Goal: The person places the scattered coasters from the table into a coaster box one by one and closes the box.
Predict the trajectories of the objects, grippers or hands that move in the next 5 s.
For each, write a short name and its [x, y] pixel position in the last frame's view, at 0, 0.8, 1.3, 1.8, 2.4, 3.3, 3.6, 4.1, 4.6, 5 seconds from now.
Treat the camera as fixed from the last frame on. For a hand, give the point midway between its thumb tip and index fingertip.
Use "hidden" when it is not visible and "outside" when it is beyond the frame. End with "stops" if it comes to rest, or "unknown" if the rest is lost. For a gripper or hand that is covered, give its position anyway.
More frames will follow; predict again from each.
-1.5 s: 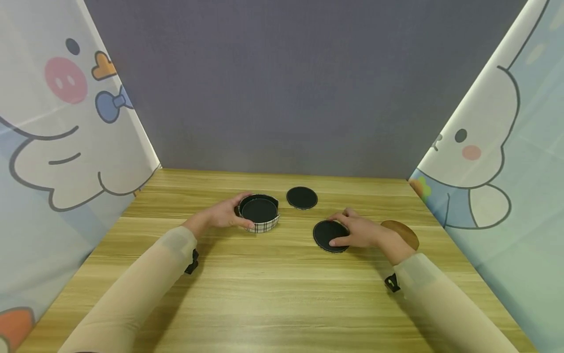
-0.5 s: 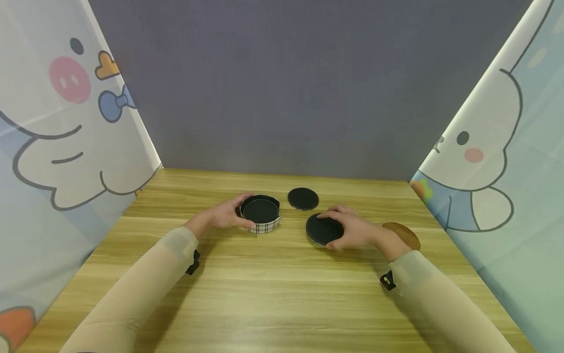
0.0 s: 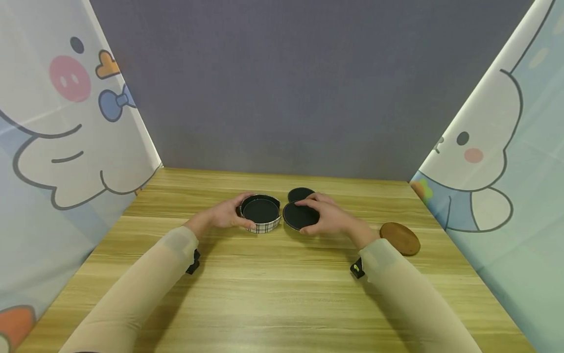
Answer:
black round coaster: [301, 216] [273, 206] [261, 207] stops
right hand: [297, 219] [268, 209] [256, 211] [256, 213] [258, 213] [299, 197] [307, 197] [301, 195] [299, 199] [302, 205]

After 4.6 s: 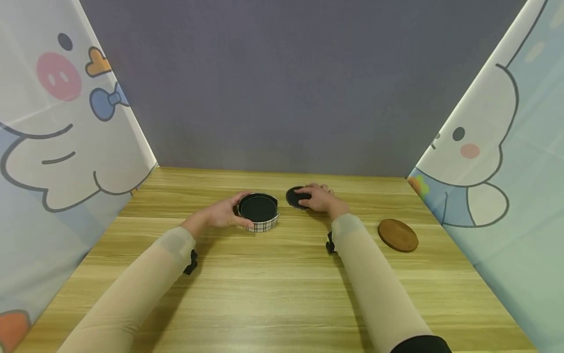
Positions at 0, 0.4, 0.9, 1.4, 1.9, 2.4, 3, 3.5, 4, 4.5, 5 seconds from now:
black round coaster: [300, 198] [304, 204] [308, 211] [309, 219] [307, 223] [306, 223] [308, 224] [297, 208] [276, 207] [260, 207] [258, 208]
right hand: [297, 197] [300, 203] [303, 211] [305, 219] [305, 222] [302, 230] [303, 228] [291, 213] [270, 211] [254, 211] [253, 211]

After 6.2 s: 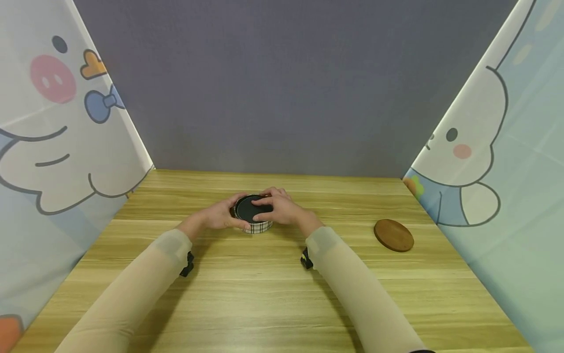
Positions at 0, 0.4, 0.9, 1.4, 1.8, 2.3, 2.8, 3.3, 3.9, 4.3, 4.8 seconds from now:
brown round coaster: [394, 235] [394, 235] [394, 235] [394, 235] [394, 235] [392, 235] [391, 234] [367, 224] [328, 215] [299, 210] [273, 205]
right hand: [250, 212] [253, 208] [288, 216] [340, 222] [375, 225] [390, 236] [390, 236] [366, 225] [327, 216] [296, 211] [269, 207]

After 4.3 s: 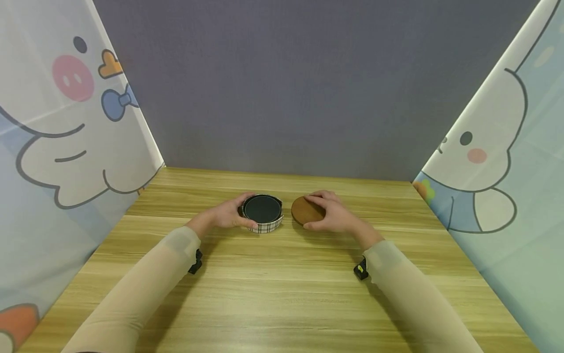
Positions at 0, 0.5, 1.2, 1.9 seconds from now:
brown round coaster: [308, 211] [282, 205] [261, 207] [261, 207]
right hand: [304, 212] [277, 207] [255, 207] [255, 208]

